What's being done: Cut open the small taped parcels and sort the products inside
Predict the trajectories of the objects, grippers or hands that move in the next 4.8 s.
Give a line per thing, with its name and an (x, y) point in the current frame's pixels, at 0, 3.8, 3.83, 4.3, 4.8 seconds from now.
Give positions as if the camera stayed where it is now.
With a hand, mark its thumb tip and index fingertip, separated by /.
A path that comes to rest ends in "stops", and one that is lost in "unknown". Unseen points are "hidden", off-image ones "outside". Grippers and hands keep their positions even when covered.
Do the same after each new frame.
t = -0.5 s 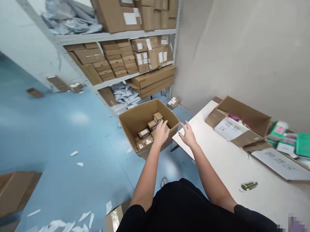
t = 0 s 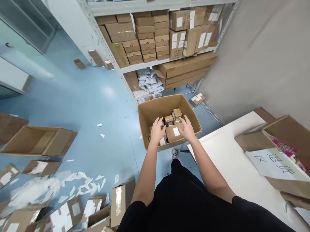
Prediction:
taped brown cardboard parcel: (174, 133) (167, 120) (167, 119) (196, 128) (247, 174)
left hand: (164, 126)/(163, 118) (163, 121)/(155, 113) (163, 121)/(155, 113) (189, 129)/(184, 115) (239, 179)/(241, 159)
right hand: (179, 128)/(179, 117) (172, 119)/(174, 110) (173, 119)/(175, 109) (204, 133)/(213, 121) (270, 187)/(271, 186)

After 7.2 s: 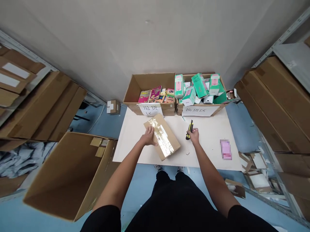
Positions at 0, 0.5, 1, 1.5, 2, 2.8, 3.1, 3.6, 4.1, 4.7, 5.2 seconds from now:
taped brown cardboard parcel: (162, 137) (160, 138) (159, 138) (159, 138) (161, 136) (163, 132) stops
yellow and black utility knife: (189, 130) (155, 125) (155, 125) (159, 131) (176, 154) (187, 133) (189, 139) (187, 137) (188, 142) (187, 141) (192, 148)
left hand: (157, 146)/(153, 127) (159, 147)/(155, 127) (159, 146)/(156, 128) (158, 146)/(154, 127) (157, 143)/(153, 126) (162, 139)/(156, 130) (165, 136)/(162, 128) stops
right hand: (187, 131)/(190, 129) (156, 127)/(155, 122) (155, 128)/(155, 123) (158, 139)/(158, 128) (178, 164)/(172, 155) (185, 131)/(190, 125) (187, 138)/(187, 130) (185, 137)/(184, 129) (186, 142)/(184, 134) (184, 135)/(185, 136) (188, 142)/(189, 142)

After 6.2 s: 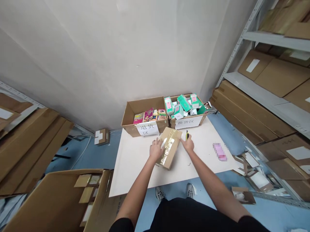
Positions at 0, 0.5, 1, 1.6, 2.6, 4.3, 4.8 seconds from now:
taped brown cardboard parcel: (168, 148) (162, 150) (162, 150) (165, 147) (165, 147) (165, 151) (159, 152)
yellow and black utility knife: (186, 137) (175, 139) (187, 153) (194, 154) (191, 155) (187, 156) (178, 153)
left hand: (164, 147)/(162, 141) (163, 152)/(155, 148) (162, 160)/(166, 144) (172, 146)/(164, 139) (172, 146)/(164, 140) (158, 155)/(155, 153) (155, 161)/(156, 159)
right hand: (179, 138)/(186, 136) (169, 147)/(173, 136) (184, 147)/(184, 147) (190, 147)/(192, 152) (187, 148)/(188, 154) (185, 148)/(185, 153) (176, 145)/(176, 148)

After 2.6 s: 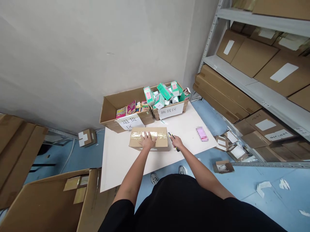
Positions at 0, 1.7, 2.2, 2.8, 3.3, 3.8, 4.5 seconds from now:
taped brown cardboard parcel: (149, 139) (150, 143) (144, 144) (136, 149) (137, 151) (137, 150) (139, 146)
yellow and black utility knife: (174, 142) (171, 143) (162, 142) (148, 147) (127, 139) (140, 142) (161, 147)
left hand: (156, 136)/(148, 132) (143, 147)/(141, 146) (141, 153)/(143, 152) (129, 147)/(120, 143) (137, 152)/(127, 140) (135, 152)/(126, 140) (135, 149)/(126, 139)
right hand: (170, 137)/(172, 141) (168, 137)/(169, 141) (158, 135)/(160, 138) (142, 143)/(145, 144) (127, 140)/(128, 138) unknown

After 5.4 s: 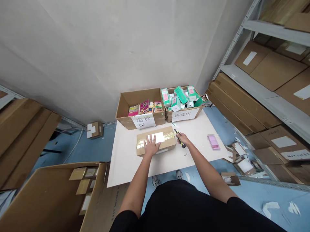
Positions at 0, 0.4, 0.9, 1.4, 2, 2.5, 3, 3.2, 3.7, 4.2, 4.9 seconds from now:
taped brown cardboard parcel: (156, 141) (156, 141) (156, 140) (156, 140) (156, 141) (157, 145) (160, 143) (159, 141) (162, 145) stops
yellow and black utility knife: (180, 139) (180, 139) (182, 143) (179, 139) (177, 146) (170, 128) (176, 152) (177, 146) (181, 130) (185, 141) (194, 156)
right hand: (175, 133)/(177, 136) (174, 133)/(177, 138) (176, 137)/(179, 141) (174, 133)/(177, 137) (171, 141)/(175, 142) (164, 128)/(169, 127) (170, 148)/(173, 147) (170, 147)/(174, 144) (177, 128)/(178, 129) (179, 135)/(181, 140) (191, 149)/(192, 152)

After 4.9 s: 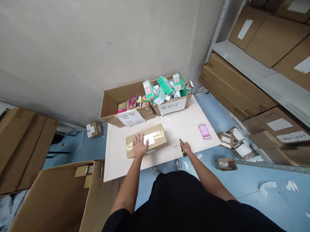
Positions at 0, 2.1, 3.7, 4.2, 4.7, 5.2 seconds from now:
yellow and black utility knife: (183, 148) (180, 136) stops
blue product packet: hidden (141, 143) hidden (151, 145) (146, 150) (139, 145)
left hand: (147, 140)/(142, 134) (129, 143)/(131, 142) (140, 163)/(141, 147) (141, 164)/(142, 147) (140, 165)/(141, 151) (139, 156)/(136, 150)
right hand: (180, 141)/(181, 144) (151, 135)/(155, 125) unknown

